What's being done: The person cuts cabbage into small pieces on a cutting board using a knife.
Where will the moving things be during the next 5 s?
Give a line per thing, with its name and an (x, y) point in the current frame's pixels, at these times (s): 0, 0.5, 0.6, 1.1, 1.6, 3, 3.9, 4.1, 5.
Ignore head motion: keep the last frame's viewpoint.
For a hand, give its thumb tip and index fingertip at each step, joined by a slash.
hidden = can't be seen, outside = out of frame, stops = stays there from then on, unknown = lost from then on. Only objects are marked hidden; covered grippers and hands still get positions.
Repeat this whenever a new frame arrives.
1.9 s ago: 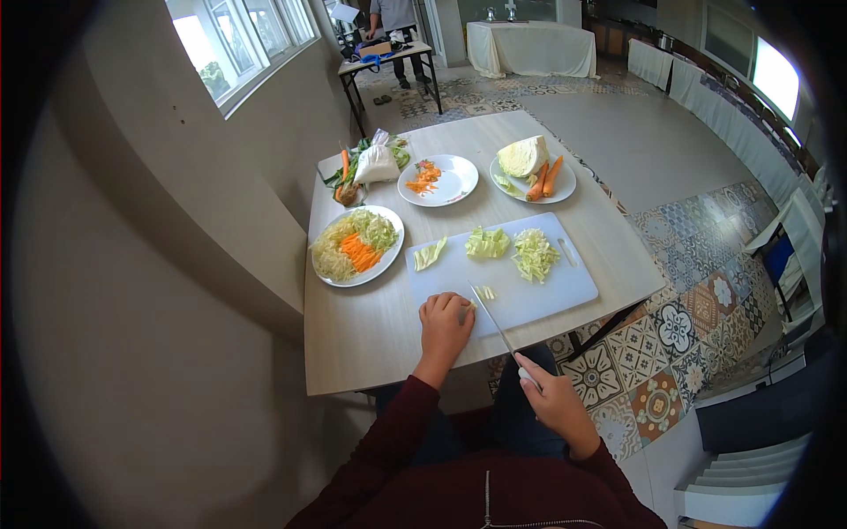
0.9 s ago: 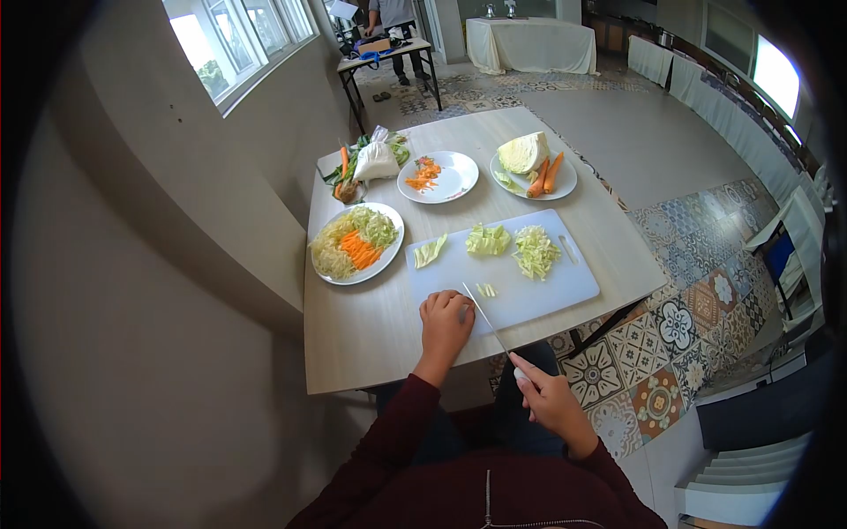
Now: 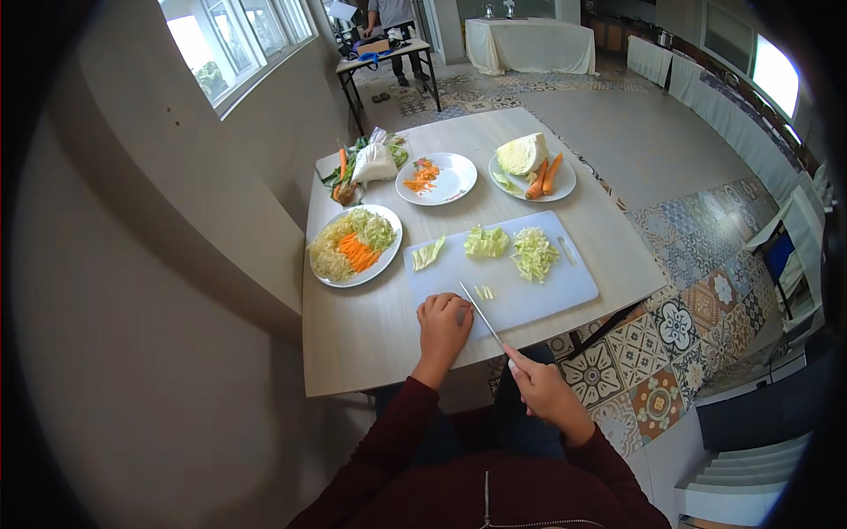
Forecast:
kitchen knife with white handle: (496, 337) (508, 352) (506, 351) (509, 343) (510, 342) (504, 353) (501, 335) (502, 337) (496, 345)
right hand: (514, 369)/(507, 349) (533, 391)/(524, 369) (533, 389)/(524, 365) (533, 385)/(528, 360) (531, 384)/(525, 359) (526, 388)/(519, 366) (523, 373)/(516, 350) (523, 375)/(518, 352) (520, 381)/(512, 358)

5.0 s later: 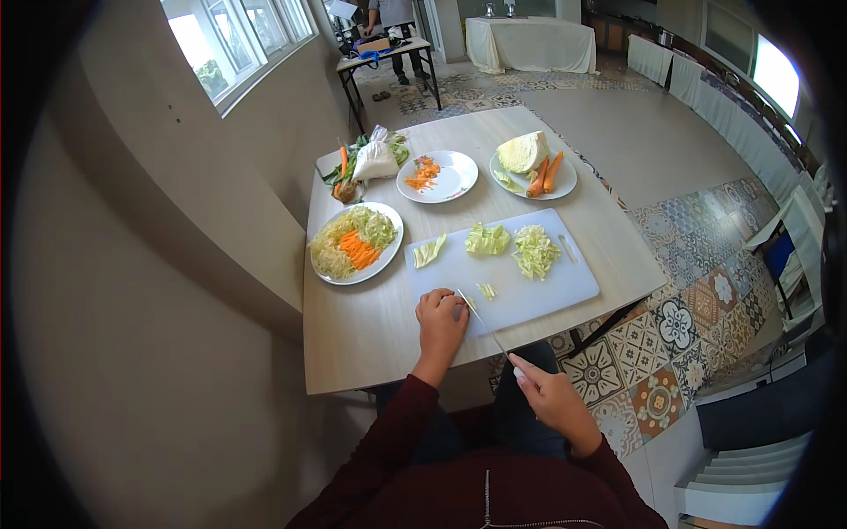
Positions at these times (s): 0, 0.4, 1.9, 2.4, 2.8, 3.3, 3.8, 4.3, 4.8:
kitchen knife with white handle: (498, 343) (490, 333) (552, 314) (552, 314) (565, 309) (574, 308) (562, 311) (550, 317) (510, 317)
long pale cabbage leaf piece: (429, 251) (429, 251) (429, 251) (429, 251) (429, 251) (429, 251) (428, 247) (423, 257) (444, 273)
small bunch of thin cabbage strips: (486, 291) (486, 291) (521, 272) (526, 270) (538, 263) (534, 265) hidden hidden hidden
left hand: (464, 308)/(461, 304) (466, 310)/(463, 306) (468, 306)/(467, 299) (468, 306)/(468, 301) (469, 307)/(468, 302) (469, 307)/(468, 303) (423, 253)/(418, 238) (429, 266)/(419, 249) (436, 268)/(433, 259)
right hand: (521, 378)/(513, 355) (514, 370)/(508, 348) (568, 345)/(564, 326) (571, 354)/(568, 333) (583, 331)/(575, 317) (592, 331)/(584, 315) (572, 355)/(572, 334) (555, 361)/(558, 339) (524, 351)/(526, 320)

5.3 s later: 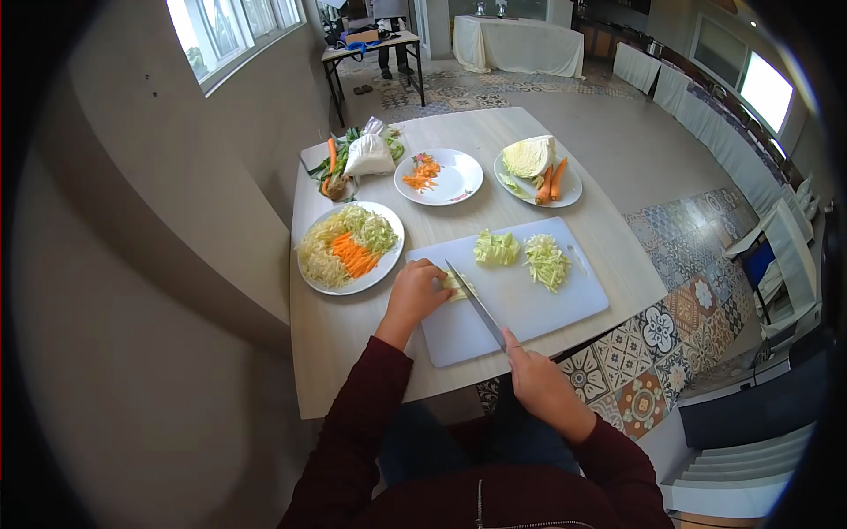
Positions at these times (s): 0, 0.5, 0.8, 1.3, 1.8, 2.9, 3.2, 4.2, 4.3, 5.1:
kitchen knife with white handle: (490, 325) (476, 307) (474, 306) (502, 347) (557, 342) (559, 343) (561, 344) (550, 346) (550, 347) (546, 340)
long pale cabbage leaf piece: (458, 286) (460, 286) (461, 287) (469, 290) (469, 290) (476, 300) (484, 311) stops
left hand: (449, 293)/(442, 280) (450, 293)/(442, 280) (450, 292)/(442, 278) (433, 265)/(423, 265) (449, 271)/(450, 253) (480, 306)/(477, 294) (479, 309)/(477, 303) (481, 322)/(486, 308) stops
right hand: (514, 368)/(508, 328) (500, 354)/(487, 312) (494, 352)/(485, 310) (530, 396)/(526, 357) (578, 386)/(577, 350) (579, 382)/(578, 346) (580, 384)/(579, 349) (571, 386)/(568, 354) (569, 384)/(567, 352) (565, 381)/(563, 351)

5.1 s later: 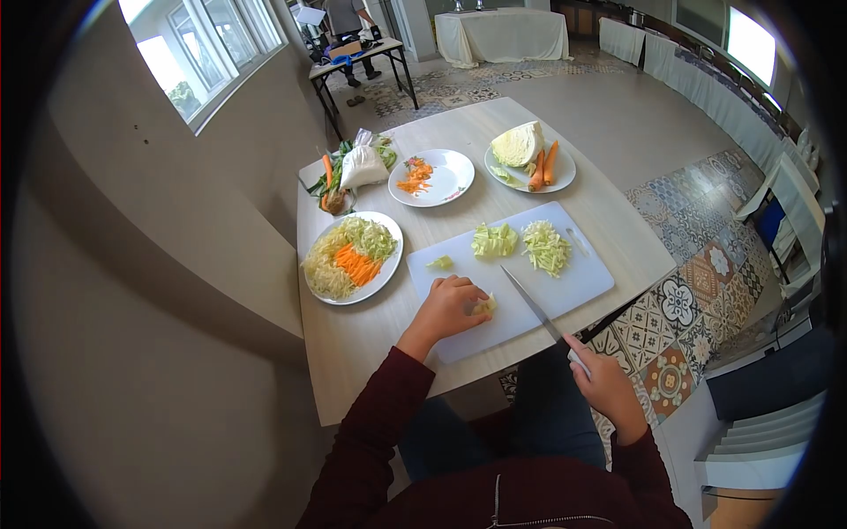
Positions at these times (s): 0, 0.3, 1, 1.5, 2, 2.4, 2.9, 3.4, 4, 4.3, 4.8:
kitchen knife with white handle: (549, 327) (549, 326) (524, 335) (521, 335) (527, 340) (515, 325) (538, 341) (534, 341) (536, 345) (542, 347) (529, 338)
right hand: (574, 366)/(568, 336) (573, 366)/(567, 335) (550, 380)/(543, 345) (550, 383)/(539, 355) (551, 382)/(542, 353) (540, 363)/(529, 335) (568, 381)/(555, 354) (562, 382)/(552, 354) (562, 383)/(553, 355) (573, 386)/(563, 359) (556, 374)/(544, 348)

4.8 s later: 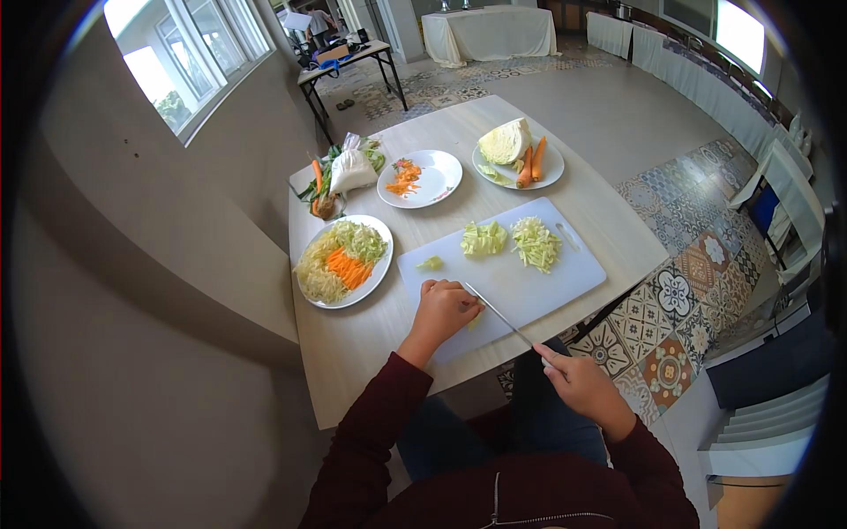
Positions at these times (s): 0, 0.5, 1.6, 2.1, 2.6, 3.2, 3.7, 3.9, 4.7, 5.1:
kitchen knife with white handle: (520, 335) (521, 341) (520, 337) (519, 338) (519, 338) (510, 331) (537, 337) (539, 337) (547, 347) (559, 344)
left hand: (478, 308)/(471, 307) (473, 305)/(468, 305) (477, 309)/(469, 306) (476, 308)/(469, 306) (476, 309)/(469, 307) (476, 309)/(468, 306) (473, 308)/(467, 305) (476, 304)/(476, 296) (485, 306)/(489, 290) (476, 314)/(463, 307)
right hand: (549, 370)/(536, 344) (552, 385)/(540, 359) (550, 376)/(537, 348) (550, 378)/(538, 350) (550, 379)/(537, 353) (538, 366)/(526, 339) (565, 379)/(552, 354) (566, 377)/(553, 352) (578, 386)/(566, 361) (592, 383)/(582, 359)

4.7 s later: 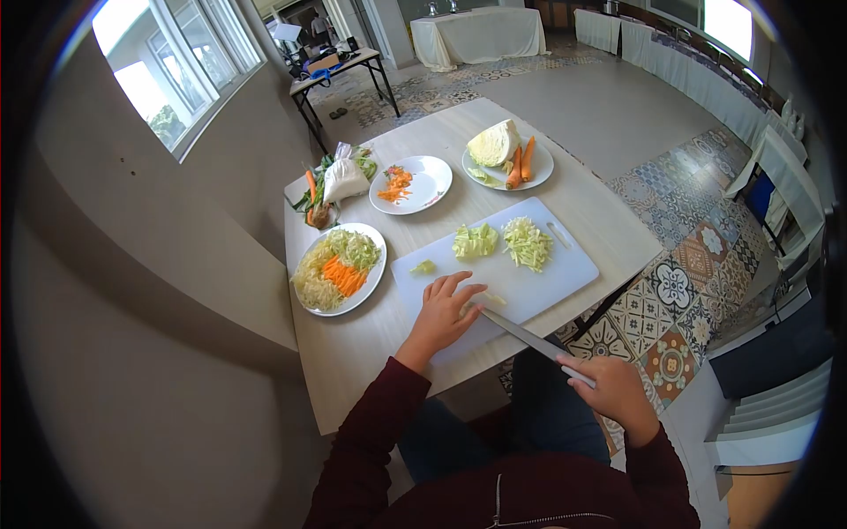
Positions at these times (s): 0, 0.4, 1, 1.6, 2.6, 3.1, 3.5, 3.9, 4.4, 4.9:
kitchen knife with white handle: (540, 345) (552, 341) (548, 332) (543, 335) (519, 336) (516, 341) (515, 338) (509, 340) (519, 344) (533, 344)
left hand: (478, 307)/(481, 291) (470, 316)/(457, 310) (468, 308)/(461, 306) stops
right hand: (573, 383)/(560, 358) (586, 379)/(576, 355) (581, 370)/(572, 344) (578, 374)/(567, 346) (553, 374)/(541, 346) (545, 382)/(535, 353) (541, 376)/(532, 347) (536, 384)/(527, 354) (550, 385)/(540, 356) (564, 388)/(554, 359)

